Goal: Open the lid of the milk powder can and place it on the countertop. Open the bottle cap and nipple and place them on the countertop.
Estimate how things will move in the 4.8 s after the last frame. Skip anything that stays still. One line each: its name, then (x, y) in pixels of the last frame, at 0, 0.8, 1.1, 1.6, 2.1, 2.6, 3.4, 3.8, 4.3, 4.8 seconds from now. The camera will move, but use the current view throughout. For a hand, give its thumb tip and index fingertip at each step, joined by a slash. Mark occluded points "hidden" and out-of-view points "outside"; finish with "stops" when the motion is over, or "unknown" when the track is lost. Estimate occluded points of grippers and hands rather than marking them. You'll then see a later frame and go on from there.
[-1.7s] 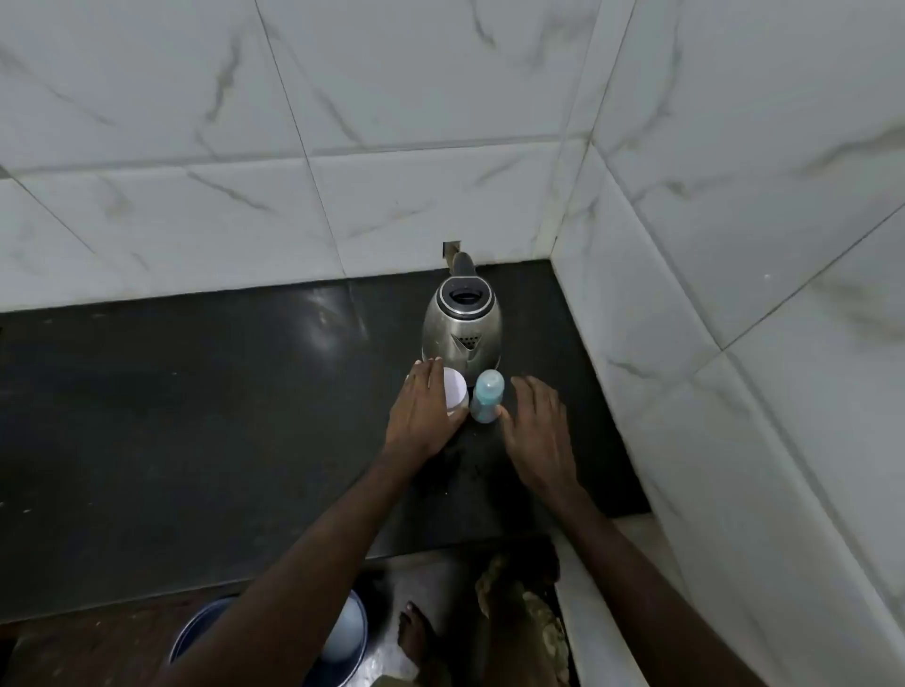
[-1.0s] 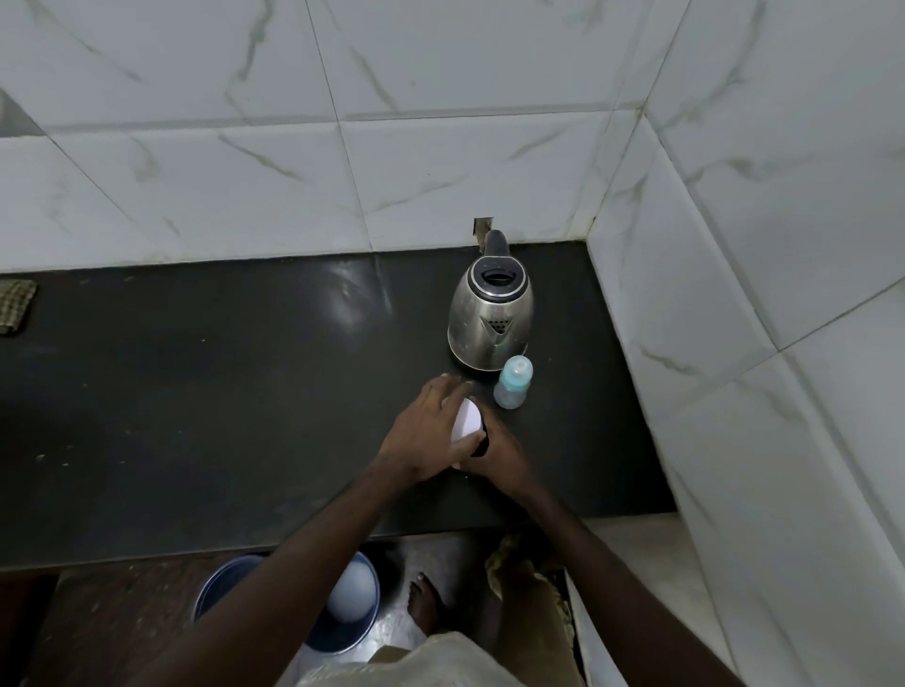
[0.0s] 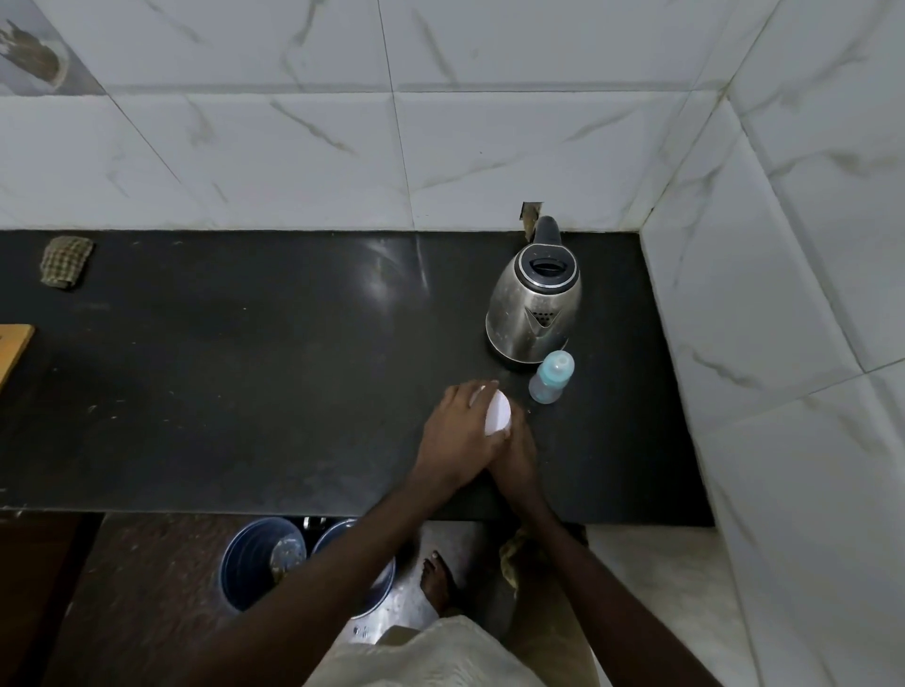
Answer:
round white jar lid: (496, 412) (494, 406) (443, 375) (434, 417) (426, 421) stops
clear baby bottle: (546, 387) (546, 387) (546, 387) (546, 387) (549, 395) (559, 438) (556, 443) (555, 441) (556, 441) hidden
clear bottle cap: (560, 364) (560, 364) (560, 364) (560, 364) (564, 371) (566, 419) (562, 422) (589, 424) (582, 432) (582, 432)
nipple with turquoise ring: (556, 371) (556, 371) (556, 371) (556, 371) (560, 378) (564, 425) (561, 427) (560, 424) (561, 424) (555, 416)
left hand: (507, 432)/(494, 381) (511, 426)/(479, 387) (465, 383)/(422, 366) (447, 439)/(418, 398) (505, 493)/(503, 475) (572, 450)/(539, 419) (580, 439)/(557, 415) (574, 441)/(557, 418) (580, 434)/(557, 421) (552, 429)/(549, 433)
right hand: (489, 425)/(496, 394) (458, 442)/(499, 400) (463, 455)/(503, 401) (551, 436)/(577, 397) (549, 393)/(578, 349) (554, 441)/(571, 399) (571, 431)/(556, 401) (583, 434)/(589, 415) (582, 425)/(601, 400) (542, 412)/(567, 404)

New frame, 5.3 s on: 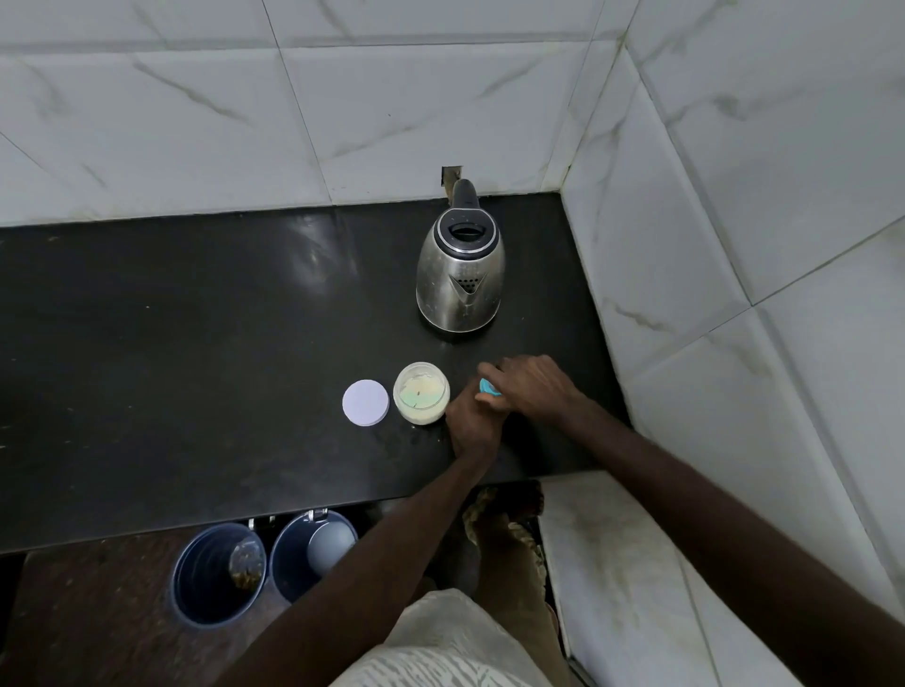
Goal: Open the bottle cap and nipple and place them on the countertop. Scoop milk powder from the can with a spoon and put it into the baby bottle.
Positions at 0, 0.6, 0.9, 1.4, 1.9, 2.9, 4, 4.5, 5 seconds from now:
milk powder jar: (421, 394) (421, 394) (421, 394) (421, 394) (421, 394) (429, 415) (418, 407) (423, 405) (426, 403)
nipple with turquoise ring: (489, 387) (494, 387) (512, 353) (550, 389) (544, 396) stops
left hand: (506, 397)/(491, 389) (499, 402)/(481, 383) (506, 401)/(495, 386) (504, 400)/(471, 362) (455, 432)/(450, 364) (438, 442)/(430, 388) (442, 431)/(425, 388) (434, 443)/(428, 383) (428, 443)/(426, 380)
right hand: (479, 399)/(491, 375) (497, 401)/(478, 366) (517, 372)/(501, 343) (547, 405)/(551, 383) (533, 390)/(535, 360) (449, 413)/(445, 400) (442, 395)/(436, 397) (439, 396)/(440, 391) (459, 426)/(448, 417)

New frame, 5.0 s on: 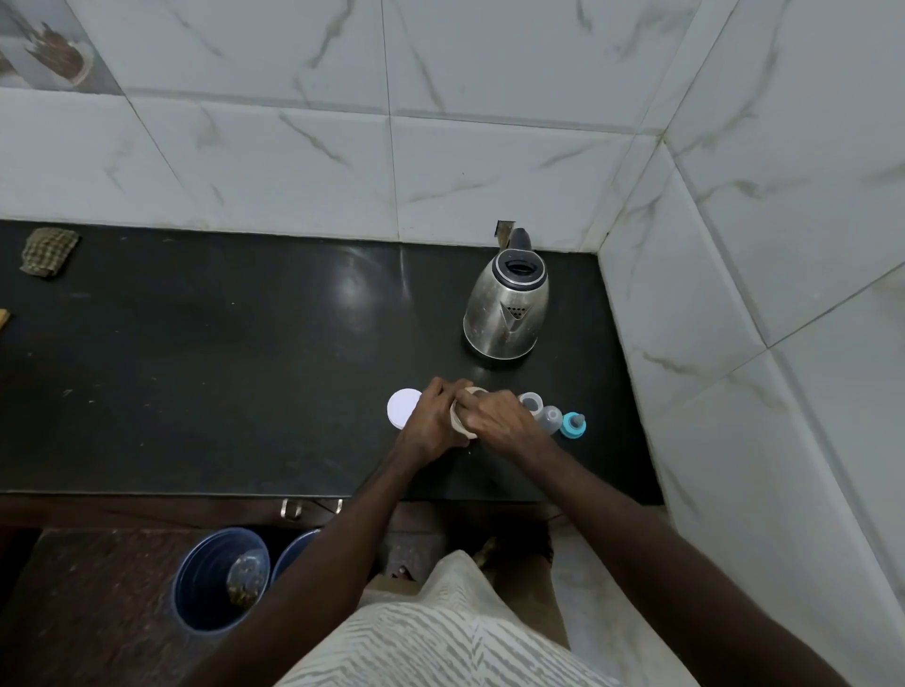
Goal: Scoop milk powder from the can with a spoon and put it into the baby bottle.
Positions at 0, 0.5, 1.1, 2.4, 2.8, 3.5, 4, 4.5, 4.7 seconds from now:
right hand: (493, 436)/(485, 427) (486, 431)/(483, 432) (470, 408)/(465, 405) (475, 417)/(470, 412) (488, 409)/(484, 405) (505, 436)/(500, 428) (497, 424)/(497, 434) (507, 423)/(501, 436) (512, 423)/(504, 434)

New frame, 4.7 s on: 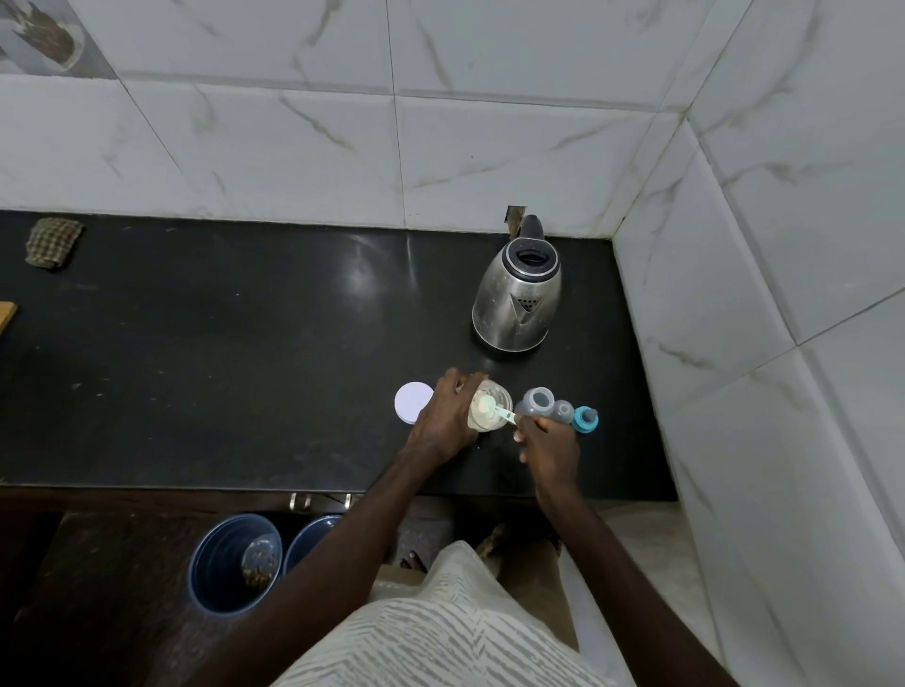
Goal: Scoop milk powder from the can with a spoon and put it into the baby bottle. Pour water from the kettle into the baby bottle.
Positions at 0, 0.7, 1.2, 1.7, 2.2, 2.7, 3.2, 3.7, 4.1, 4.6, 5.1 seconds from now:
milk powder jar: (488, 407) (476, 397) (466, 396) stops
pale green measuring scoop: (499, 412) (505, 406) (558, 401) (562, 404) (558, 399) (551, 403) (561, 383) (471, 397) (467, 396) (475, 393) (475, 393)
left hand: (482, 433)/(483, 378) (483, 427)/(463, 368) (481, 429)/(440, 360) (548, 425)/(525, 368) (549, 411)/(537, 389) (550, 414)/(535, 389) (524, 399)/(516, 360) (407, 368)/(408, 354) (431, 352)/(429, 342) (511, 266)/(516, 275) (537, 253)/(505, 259)
right hand: (522, 420)/(513, 431) (521, 425)/(520, 429) (571, 414)/(569, 419) (580, 413)/(575, 422) (578, 409)/(576, 403) (556, 446)/(568, 416) (579, 404)/(572, 405) (477, 395)/(483, 398) (481, 398)/(485, 402) (570, 280)/(568, 281) (520, 233)/(522, 244)

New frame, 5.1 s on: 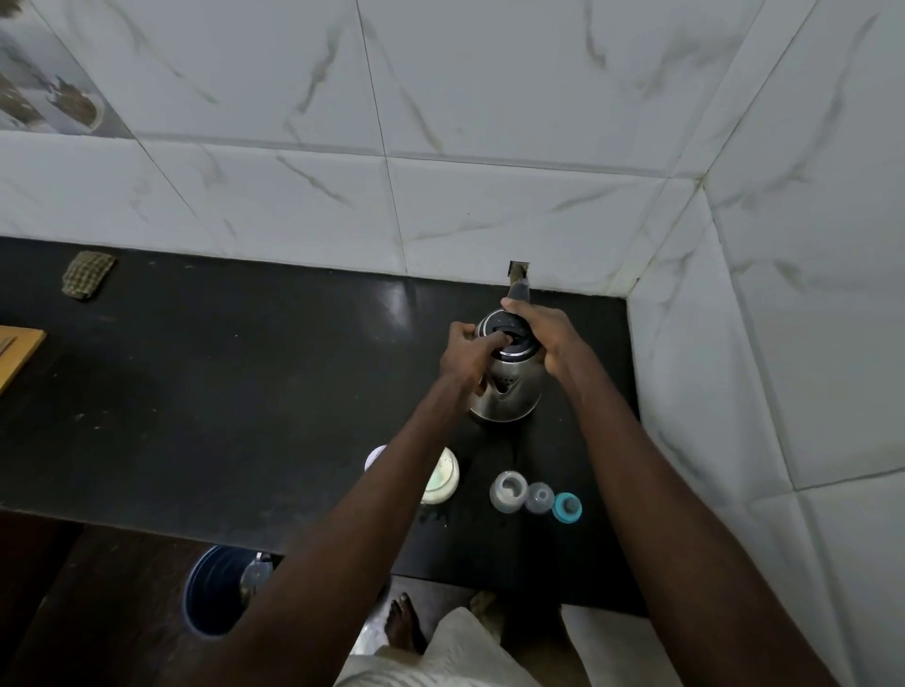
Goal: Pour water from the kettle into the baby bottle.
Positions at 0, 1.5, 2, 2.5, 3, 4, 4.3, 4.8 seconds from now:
steel electric kettle: (506, 364) (517, 401) stops
left hand: (511, 334)/(483, 332) (520, 438)/(486, 405) (515, 451)/(484, 415) (518, 452)/(483, 415) stops
right hand: (498, 307)/(503, 316) (517, 388)/(523, 370) (514, 404)/(525, 374) stops

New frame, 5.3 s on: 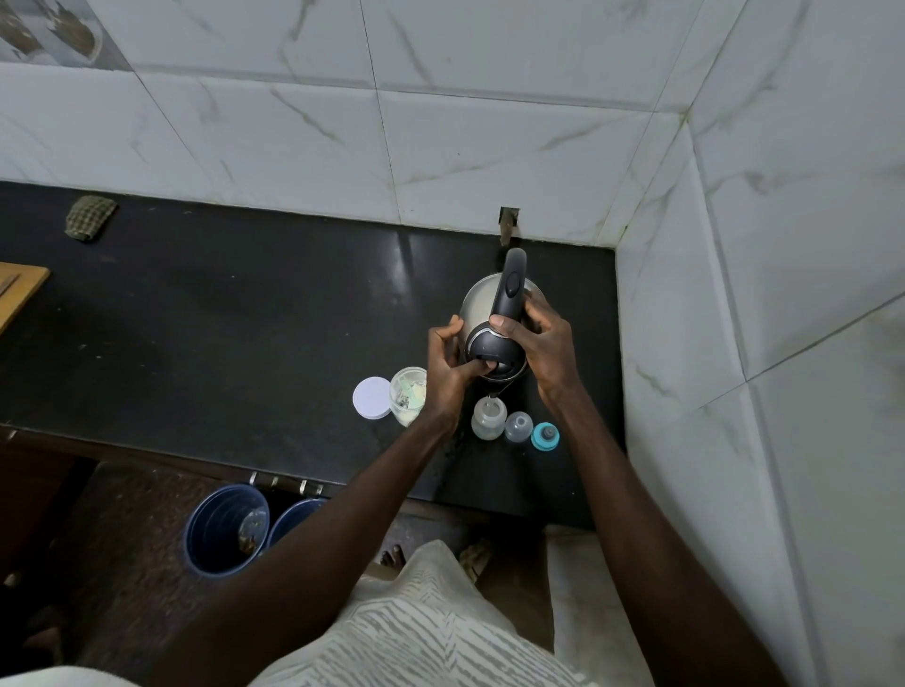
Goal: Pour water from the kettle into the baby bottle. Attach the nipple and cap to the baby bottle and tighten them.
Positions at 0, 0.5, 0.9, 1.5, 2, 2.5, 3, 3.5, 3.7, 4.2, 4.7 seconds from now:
nipple with turquoise ring: (544, 436) (544, 436) (544, 436) (544, 436) (544, 436) (544, 436) (544, 436) (543, 438) (531, 414) (482, 412) (480, 412)
steel electric kettle: (498, 323) (498, 322) (499, 323) (498, 323) (489, 313) (493, 300) stops
left hand: (493, 370)/(464, 336) (496, 370)/(465, 335) (496, 369)/(465, 333) (491, 369)/(465, 332) (485, 316)/(462, 299) (489, 260)/(471, 258) (471, 354)/(467, 321) (495, 426)/(490, 404) (493, 431)/(485, 409) (491, 423)/(487, 412) (489, 427)/(487, 417)
right hand: (493, 319)/(507, 294) (493, 320)/(507, 296) (493, 319)/(506, 294) (493, 315)/(506, 292) (486, 272)/(490, 273) (499, 243)/(495, 246) (545, 358)/(539, 340) (540, 459)/(548, 430) (525, 429)/(538, 403) (477, 420)/(492, 399) (477, 427)/(484, 395)

